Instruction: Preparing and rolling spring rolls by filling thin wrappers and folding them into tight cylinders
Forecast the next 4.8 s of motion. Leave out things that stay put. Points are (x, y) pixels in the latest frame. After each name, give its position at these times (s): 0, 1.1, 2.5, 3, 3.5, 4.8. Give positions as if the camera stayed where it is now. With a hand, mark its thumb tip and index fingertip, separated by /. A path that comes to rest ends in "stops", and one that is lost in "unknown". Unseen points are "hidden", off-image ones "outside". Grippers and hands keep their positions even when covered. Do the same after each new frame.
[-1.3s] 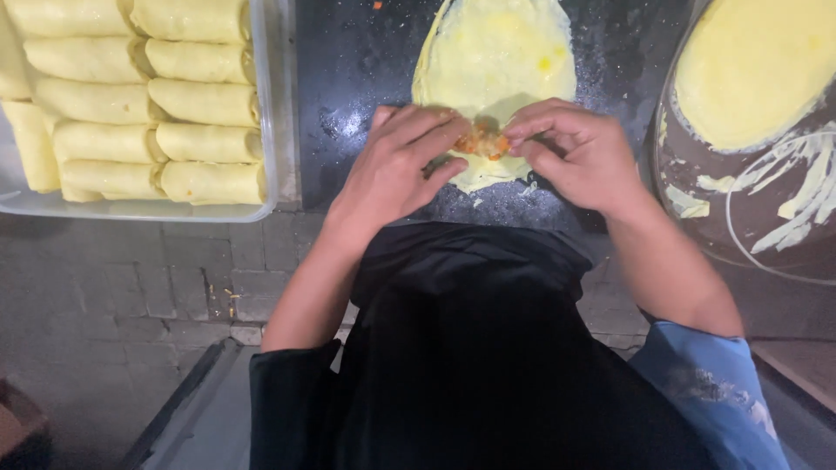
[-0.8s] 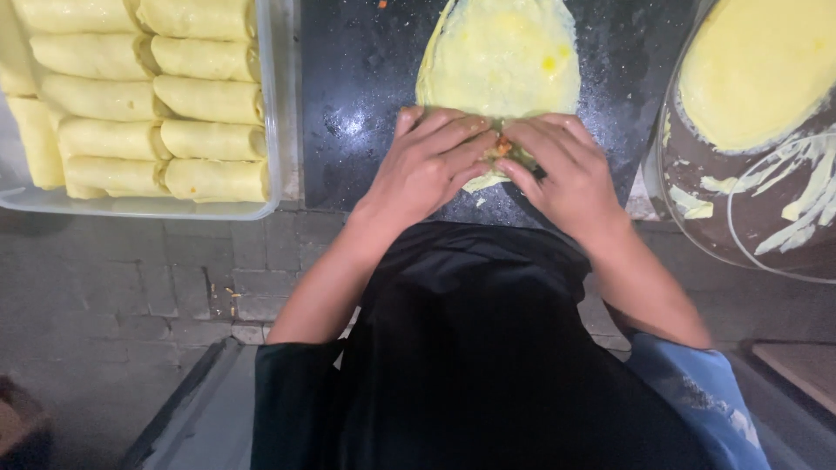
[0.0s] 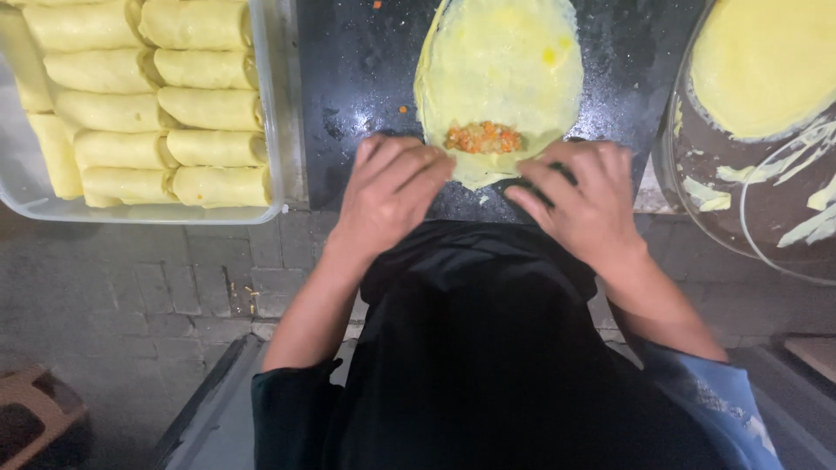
thin yellow spring roll wrapper: (499, 86) (497, 79) (502, 57) (504, 58) (499, 58) (506, 44)
left hand: (455, 177)/(459, 165) (473, 158)/(464, 163) (481, 130)/(485, 108) (491, 136)/(496, 107) (442, 132)/(432, 116) (488, 118)/(495, 95)
right hand: (510, 186)/(520, 159) (500, 167)/(508, 154) (494, 132)/(495, 104) (500, 137)/(506, 110) (550, 135)/(555, 125) (514, 118)/(502, 87)

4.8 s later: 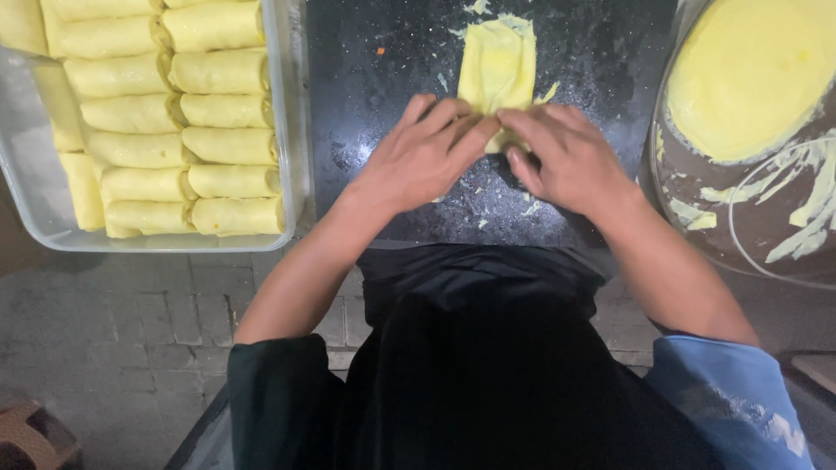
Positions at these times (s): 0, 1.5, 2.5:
thin yellow spring roll wrapper: (498, 84) (501, 67) (513, 64)
left hand: (483, 149)/(490, 129) (490, 87)/(484, 71) (491, 85)/(497, 50)
right hand: (507, 148)/(496, 121) (504, 115)/(518, 91) (520, 87)/(530, 55)

